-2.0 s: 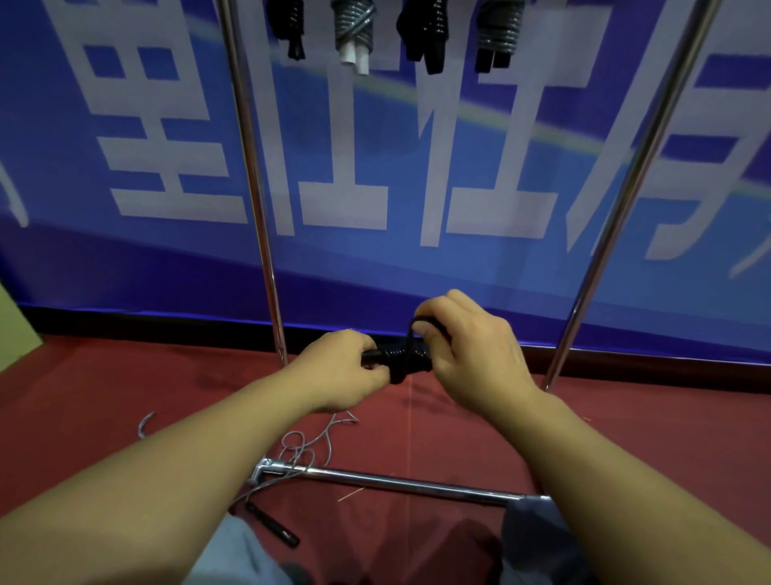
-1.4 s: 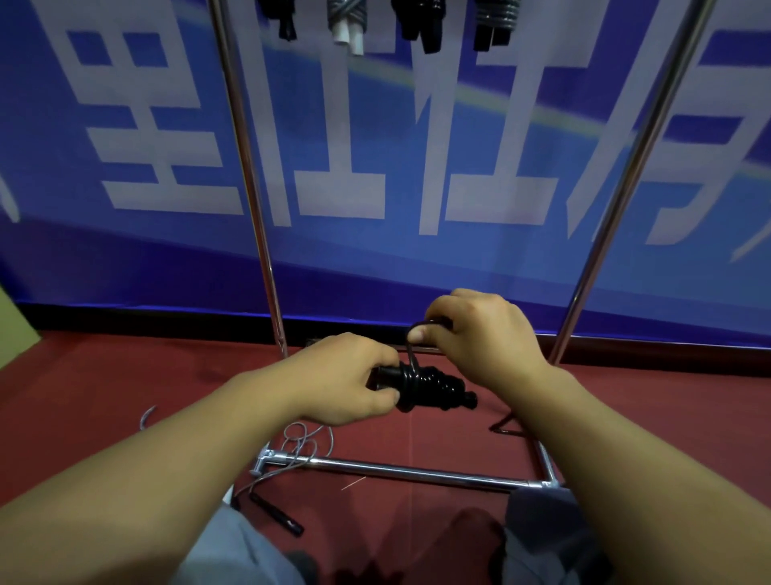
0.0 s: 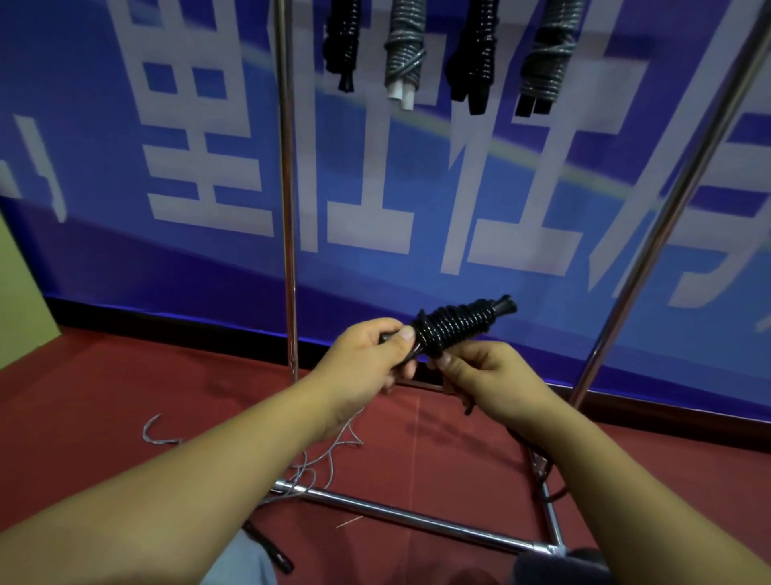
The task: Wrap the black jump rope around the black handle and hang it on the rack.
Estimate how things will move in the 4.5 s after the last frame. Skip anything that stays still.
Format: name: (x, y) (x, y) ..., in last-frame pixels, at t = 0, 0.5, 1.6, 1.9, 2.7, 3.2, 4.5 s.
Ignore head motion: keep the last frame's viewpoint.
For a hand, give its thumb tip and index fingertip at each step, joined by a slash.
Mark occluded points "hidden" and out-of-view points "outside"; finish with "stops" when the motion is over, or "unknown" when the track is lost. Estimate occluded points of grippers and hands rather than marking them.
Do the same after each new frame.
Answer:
black jump rope: (448, 326) (418, 326) (398, 310) (398, 306) (356, 287) (355, 268) (417, 322)
left hand: (409, 330)/(419, 351) (388, 319)/(394, 348) (372, 306)/(380, 330) (368, 309)/(380, 328) (337, 301)/(355, 310) (335, 284)/(352, 295) (394, 315)/(390, 340)
right hand: (438, 353)/(433, 376) (406, 380)/(411, 400) (393, 406)/(384, 396) (400, 417)/(380, 399) (419, 350)/(422, 395) (498, 371)/(480, 375) (399, 391)/(380, 392)

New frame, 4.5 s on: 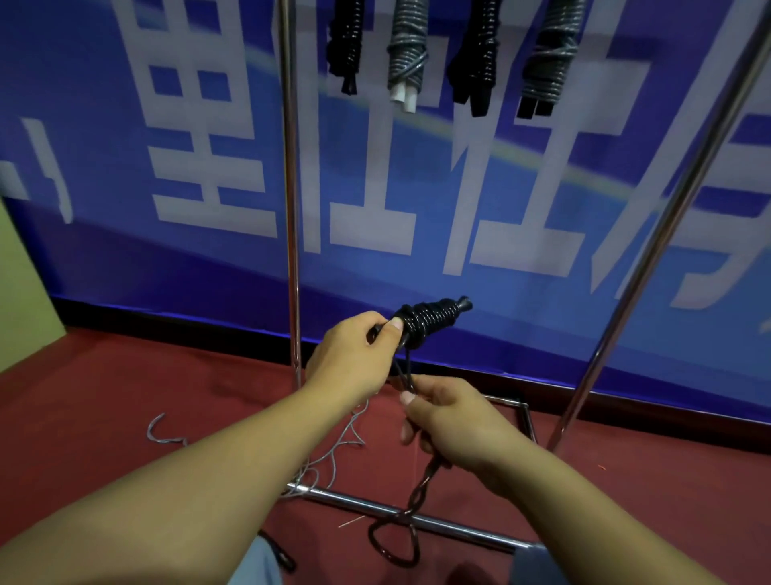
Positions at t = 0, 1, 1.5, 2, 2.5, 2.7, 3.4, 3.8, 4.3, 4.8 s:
black jump rope: (419, 322) (389, 339) (399, 381) (440, 434) (459, 426) (459, 421) (490, 433) (475, 329) (432, 322) (424, 362)
left hand: (396, 315)/(392, 340) (371, 330)/(363, 344) (387, 369)/(375, 371) (415, 408)/(408, 416) (430, 401)/(429, 412) (431, 399)/(426, 413) (445, 404)/(449, 413) (425, 334)/(437, 347) (400, 318)/(405, 337) (407, 347)/(397, 360)
right hand: (401, 390)/(382, 391) (391, 406)/(383, 419) (416, 390)/(421, 416) (444, 363)/(449, 393) (455, 353)/(457, 374) (462, 348)/(462, 366) (458, 363)/(464, 381) (442, 363)/(449, 390) (406, 387)/(426, 408) (412, 422)/(436, 440)

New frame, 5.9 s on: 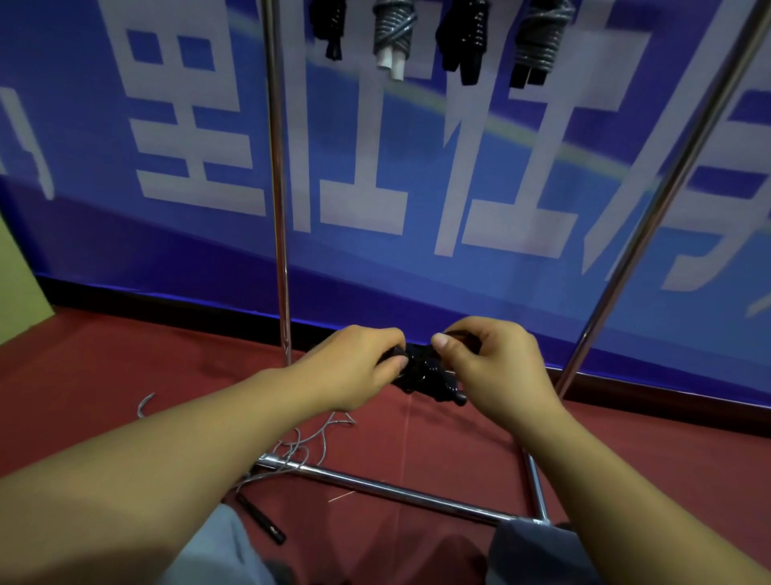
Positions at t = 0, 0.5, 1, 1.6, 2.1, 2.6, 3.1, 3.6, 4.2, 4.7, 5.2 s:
black jump rope: (423, 374) (445, 381) (454, 387) (467, 327) (398, 314) (390, 311) (401, 321) (397, 328) (400, 334) (403, 335) (398, 329)
left hand: (404, 358)/(397, 360) (419, 366)/(415, 372) (420, 363)/(423, 361) (422, 289)/(435, 302) (381, 257)/(416, 280) (389, 269)/(414, 301) (412, 294)/(419, 315) (402, 301)/(413, 314) (403, 313)/(406, 330) (412, 320)/(409, 340) (424, 334)/(403, 346)
right hand: (437, 334)/(438, 348) (442, 327)/(442, 338) (443, 324)/(442, 358) (495, 278)/(479, 312) (425, 282)/(415, 310) (420, 290)/(410, 320) (440, 287)/(433, 301) (437, 289)/(430, 285) (433, 310)/(418, 302) (430, 301)/(417, 306) (424, 294)/(422, 324)

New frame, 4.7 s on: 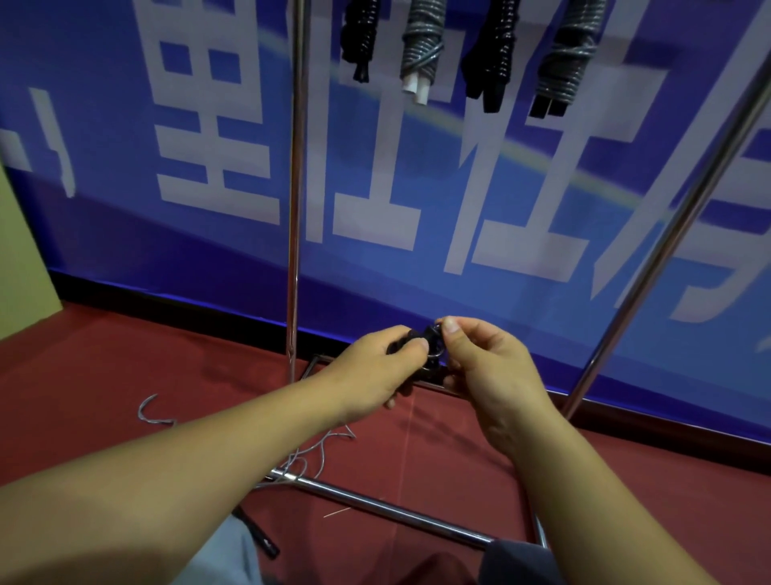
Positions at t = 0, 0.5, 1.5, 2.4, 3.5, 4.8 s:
black jump rope: (416, 353) (411, 347) (423, 315) (616, 59) (671, 4) hidden
left hand: (425, 339)/(421, 358) (438, 354)/(415, 365) (454, 299)/(433, 331) outside/(622, 69) outside/(633, 58) (233, 485)/(225, 510)
right hand: (443, 322)/(431, 325) (438, 314)/(435, 344) (476, 285)/(471, 289) (688, 13)/(670, 18) (707, 19)/(698, 27) (272, 459)/(275, 471)

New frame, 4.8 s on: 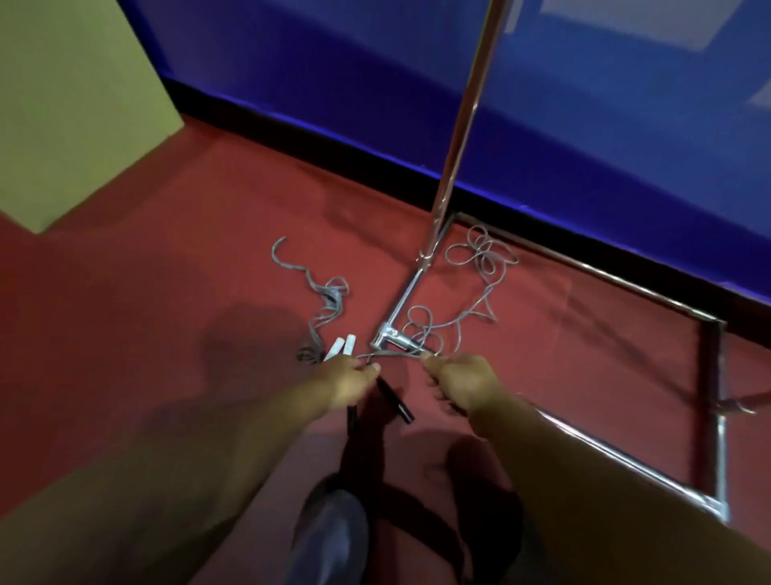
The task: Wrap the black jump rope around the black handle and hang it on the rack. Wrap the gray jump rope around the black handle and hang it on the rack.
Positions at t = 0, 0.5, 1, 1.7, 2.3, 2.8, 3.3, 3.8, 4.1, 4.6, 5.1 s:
gray jump rope with black handles: (422, 332) (383, 391) (386, 378) (642, 327) outside (653, 200) (655, 202) (596, 167) (596, 187) (562, 325) (598, 353)
left hand: (377, 368)/(369, 387) (363, 392)/(365, 404) (394, 388)/(398, 391) outside unknown
right hand: (423, 357)/(429, 375) (408, 366)/(391, 392) (433, 362)/(403, 391) outside outside outside outside outside outside outside outside

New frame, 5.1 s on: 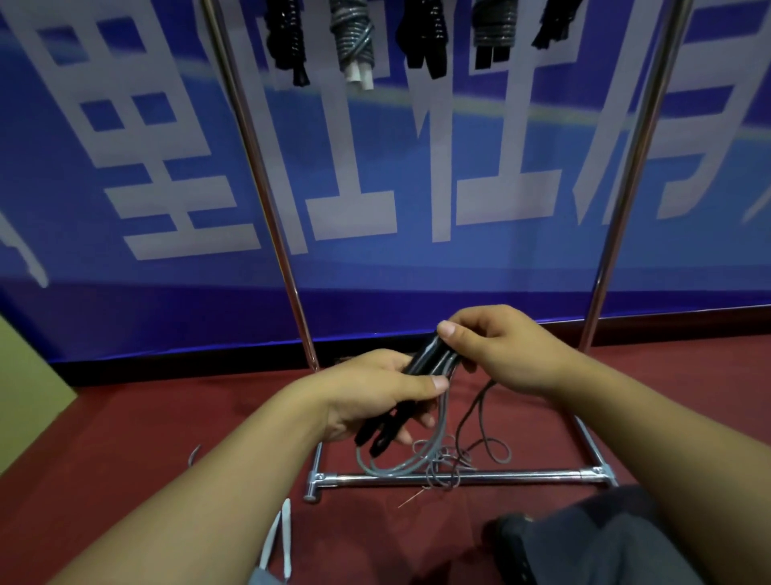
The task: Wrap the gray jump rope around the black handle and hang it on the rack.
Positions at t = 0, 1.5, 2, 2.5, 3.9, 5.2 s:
gray jump rope with black handles: (410, 392) (401, 386) (453, 411) (487, 400) (389, 291) (401, 346)
left hand: (448, 382)/(444, 394) (422, 393)/(429, 403) (471, 423)/(476, 437) (499, 421)/(496, 444) (401, 294)/(410, 317) (405, 361)/(399, 376)
right hand: (436, 323)/(442, 352) (470, 326)/(501, 333) (438, 320)/(463, 328) (456, 308)/(475, 315) (472, 327)/(484, 334) (433, 362)/(480, 366)

